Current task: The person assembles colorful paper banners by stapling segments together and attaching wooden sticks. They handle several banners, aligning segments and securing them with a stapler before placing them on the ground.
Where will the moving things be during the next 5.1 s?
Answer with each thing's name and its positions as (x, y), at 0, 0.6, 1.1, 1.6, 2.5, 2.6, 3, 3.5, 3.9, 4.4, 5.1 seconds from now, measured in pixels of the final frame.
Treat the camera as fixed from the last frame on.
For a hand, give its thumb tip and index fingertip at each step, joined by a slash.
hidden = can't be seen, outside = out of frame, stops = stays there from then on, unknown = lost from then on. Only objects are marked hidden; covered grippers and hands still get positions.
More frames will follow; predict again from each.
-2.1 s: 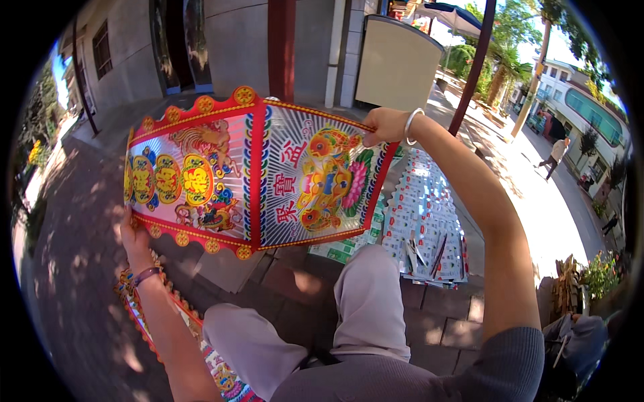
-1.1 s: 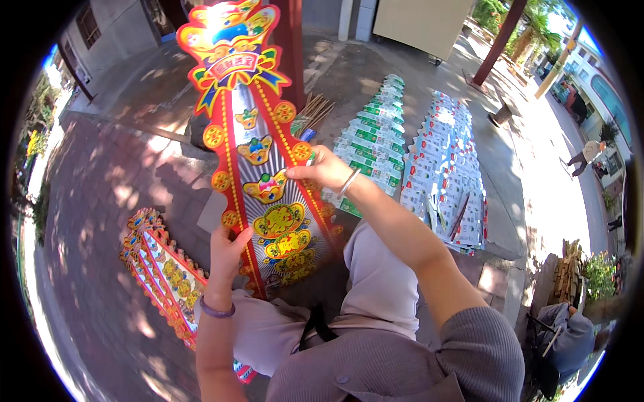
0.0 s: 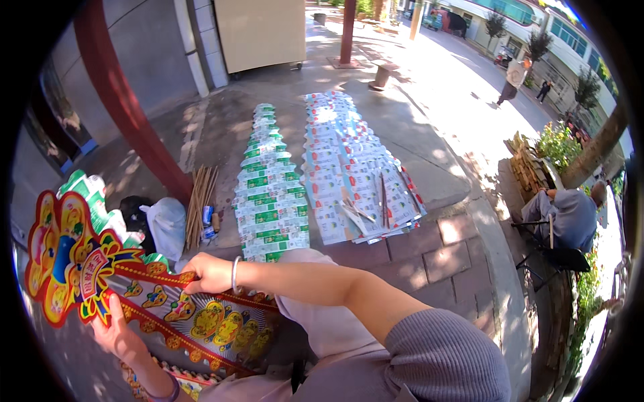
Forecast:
red and gold paper banner: (186, 314) (181, 325) (208, 344) (209, 347) (212, 340) (211, 341) (206, 337) (204, 344) (203, 345) (203, 343) (205, 349)
left hand: (108, 297)/(104, 293) (122, 292)/(120, 281) (165, 309)/(169, 301) (148, 311)/(141, 301) (149, 288)/(145, 279) (150, 289)/(145, 280) (139, 288)/(135, 275) (140, 305)/(129, 293) (140, 308)/(129, 299) (140, 306)/(128, 297) (144, 301)/(121, 284)
right hand: (190, 293)/(186, 285) (174, 278)/(155, 259) (149, 244)/(140, 214) (159, 258)/(148, 222) (168, 304)/(151, 296) (168, 305)/(152, 303) (162, 256)/(151, 242) (153, 247)/(143, 223) (151, 248)/(143, 231) (151, 246)/(144, 229) (152, 229)/(148, 215)

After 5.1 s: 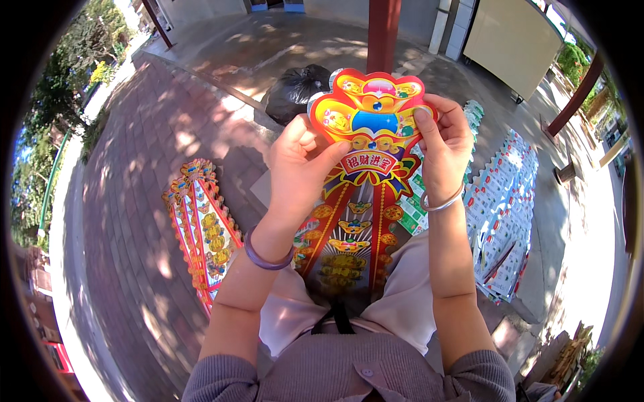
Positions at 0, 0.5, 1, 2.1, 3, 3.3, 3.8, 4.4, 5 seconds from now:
red and gold paper banner: (352, 229) (352, 229) (353, 225) (354, 221) (356, 221) (356, 221) (354, 221) (354, 219) (343, 216)
left hand: (350, 144)/(337, 111) (354, 165)/(355, 148) (348, 164)/(345, 146) (339, 167)/(339, 143) (338, 166)/(338, 143) (339, 166)/(338, 144) (335, 164)/(336, 143) (335, 162)/(334, 141) (316, 153)/(313, 130)
right hand: (420, 110)/(422, 98) (416, 106)/(419, 95) (414, 116)/(413, 94) (394, 151)/(401, 155) (394, 153)/(395, 142) (395, 152)/(395, 143) (391, 157)/(392, 143) (392, 146)/(391, 140) (378, 160)/(384, 143)

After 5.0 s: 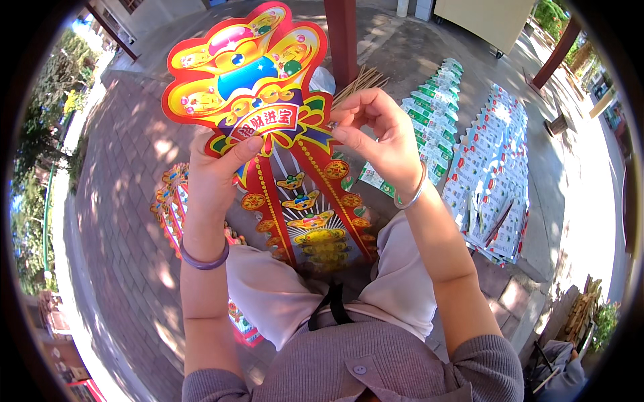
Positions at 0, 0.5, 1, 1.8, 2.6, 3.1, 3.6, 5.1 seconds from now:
red and gold paper banner: (302, 203) (298, 202) (297, 199) (292, 205) (293, 204) (289, 200) (298, 196) (297, 198)
right hand: (333, 132)/(337, 112) (329, 137)/(333, 133) (325, 126)/(329, 123) (307, 71)/(307, 65) (314, 48)/(320, 53) (311, 131)/(308, 113) (321, 128)/(321, 120) (322, 146)/(328, 145)

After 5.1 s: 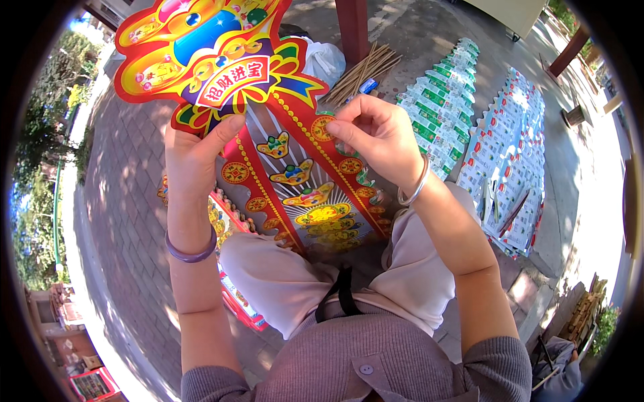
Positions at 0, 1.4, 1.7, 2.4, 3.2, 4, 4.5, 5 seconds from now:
red and gold paper banner: (302, 189) (307, 191) (306, 192) (314, 192) (318, 210) (321, 211) (301, 179) (242, 121)
white plier stapler: (490, 199) (490, 199) (490, 199) (490, 199) (437, 132) (413, 137) (385, 44) outside
left hand: (237, 118)/(226, 91) (240, 120)/(227, 92) (245, 121)/(234, 93) (249, 130)/(241, 103) (287, 150)/(283, 108) (295, 154)/(285, 103) (261, 97)/(254, 65) (202, 100)/(206, 78)
right hand: (330, 129)/(337, 128) (334, 130)/(325, 117) (331, 133)/(320, 115) (477, 216)/(499, 207) (484, 150)/(454, 110) (460, 151)/(435, 113) (444, 61)/(432, 35) outside

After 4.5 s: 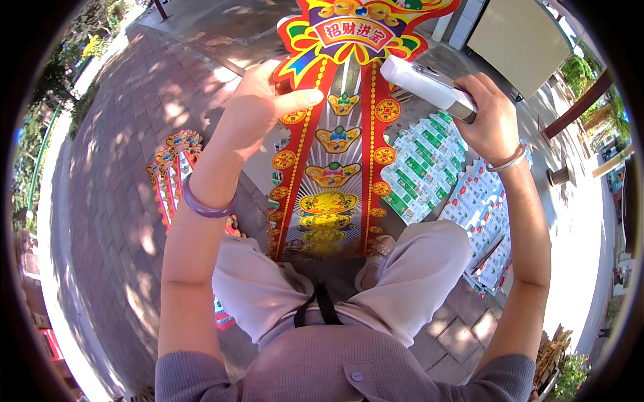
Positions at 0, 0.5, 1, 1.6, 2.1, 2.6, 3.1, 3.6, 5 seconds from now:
red and gold paper banner: (331, 176) (304, 110) (298, 99) (285, 119) (292, 124) (296, 126) (304, 129) (303, 131) (338, 98)
white plier stapler: (428, 87) outside outside (476, 31) (474, 43) (471, 59) (458, 51) (449, 53) outside
left hand: (321, 97)/(317, 69) (277, 80)/(281, 64) (258, 68)/(263, 58) (243, 76)/(249, 62) (253, 83)/(257, 71) (258, 85)/(261, 76) (266, 84)/(271, 72) (268, 82)/(270, 73) (270, 125)/(271, 110)
right hand: (461, 110)/(458, 88) (487, 26)/outside (496, 0)/outside (495, 78)/(483, 31) (507, 85)/(490, 38) (504, 93)/(486, 42) (494, 92)/(477, 46) (489, 86)/(478, 53) (451, 84)/(430, 34)

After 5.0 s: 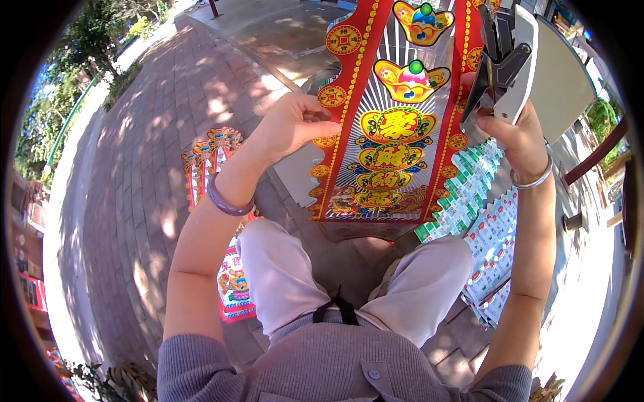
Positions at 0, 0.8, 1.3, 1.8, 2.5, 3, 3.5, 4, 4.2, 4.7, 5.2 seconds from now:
red and gold paper banner: (399, 121) (405, 119) (366, 121) (375, 120) (390, 117) (388, 122) (394, 137) (358, 113) (361, 108) (277, 113) (264, 114)
white plier stapler: (505, 68) (522, 72) (497, 149) hidden hidden hidden hidden hidden hidden hidden (407, 268)
left hand: (339, 131)/(340, 120) (357, 135)/(353, 125) (319, 106)/(322, 95) (330, 107)/(332, 96) (325, 109)/(328, 98) (329, 116)/(332, 102) (340, 131)/(338, 115) (296, 76)/(295, 67) (296, 72)/(296, 61) (233, 55)/(236, 50) (231, 56)/(229, 45)
right hand: (484, 121)/(472, 81) (485, 109)/(479, 65) (482, 175)/(487, 172) (476, 176)/(473, 159) (464, 138)/(465, 141) (457, 143)/(462, 135) (460, 144)/(457, 135) (424, 181)/(423, 167) (424, 176)/(424, 169) (464, 231)/(453, 229) (403, 286)/(415, 279)

